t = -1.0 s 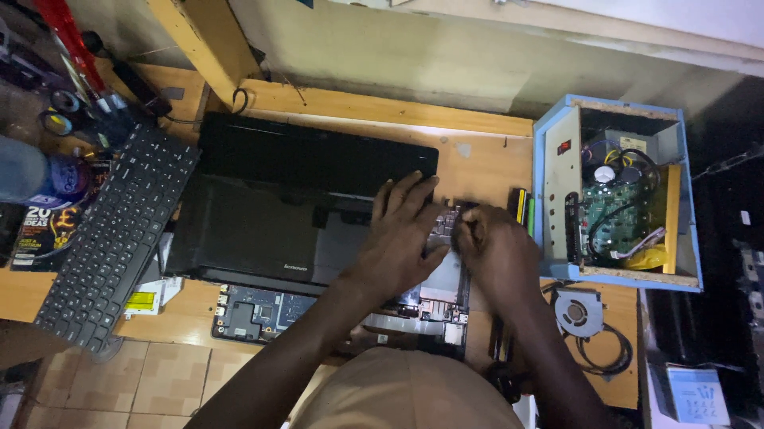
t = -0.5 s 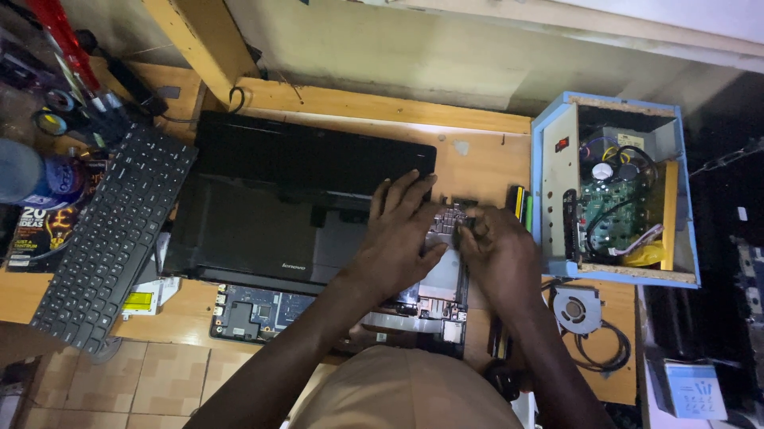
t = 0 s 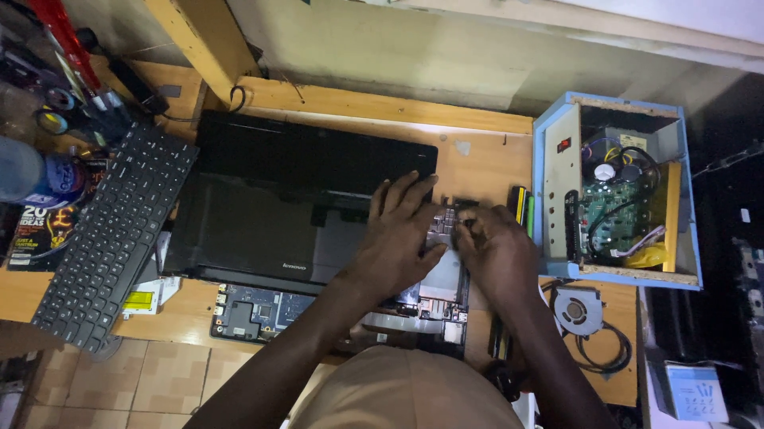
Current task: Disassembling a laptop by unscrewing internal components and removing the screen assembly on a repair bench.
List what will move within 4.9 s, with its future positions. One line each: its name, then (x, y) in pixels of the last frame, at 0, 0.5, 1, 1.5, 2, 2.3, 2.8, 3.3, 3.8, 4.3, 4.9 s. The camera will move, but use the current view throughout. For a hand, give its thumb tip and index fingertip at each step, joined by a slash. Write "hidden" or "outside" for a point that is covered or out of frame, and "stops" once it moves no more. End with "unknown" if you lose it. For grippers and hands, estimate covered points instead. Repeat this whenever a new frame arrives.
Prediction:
left hand: (444, 246)/(441, 211) (444, 248)/(442, 212) (447, 246)/(446, 209) (449, 240)/(459, 216) (450, 240)/(459, 216) (453, 235)/(460, 218) (451, 237)/(457, 220) (452, 237)/(459, 219) (452, 235)/(456, 210) (453, 235)/(456, 206) (452, 237)/(458, 217)
right hand: (460, 226)/(466, 217) (462, 231)/(461, 221) (469, 227)/(458, 217) (482, 222)/(476, 212) (484, 219)/(483, 209) (481, 222)/(481, 212) (484, 224)/(484, 213) (479, 225)/(479, 215) (475, 229)/(472, 215) (465, 231)/(471, 228) (483, 226)/(467, 217)

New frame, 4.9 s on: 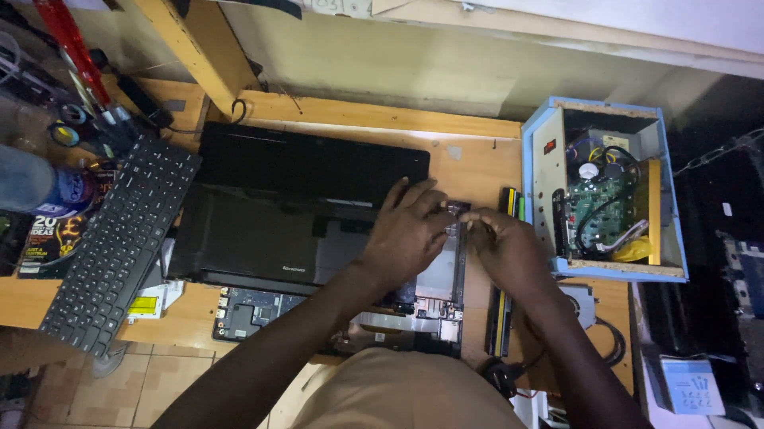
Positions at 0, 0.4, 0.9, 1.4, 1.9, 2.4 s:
left hand: (446, 237)/(451, 218) (447, 234)/(454, 211) (444, 237)/(455, 214) (446, 236)/(453, 216) (443, 239)/(453, 222) (342, 263)/(348, 253)
right hand: (475, 225)/(460, 217) (478, 224)/(462, 215) (473, 226)/(461, 216) (469, 226)/(460, 221) (474, 240)/(464, 223) (451, 259)/(448, 249)

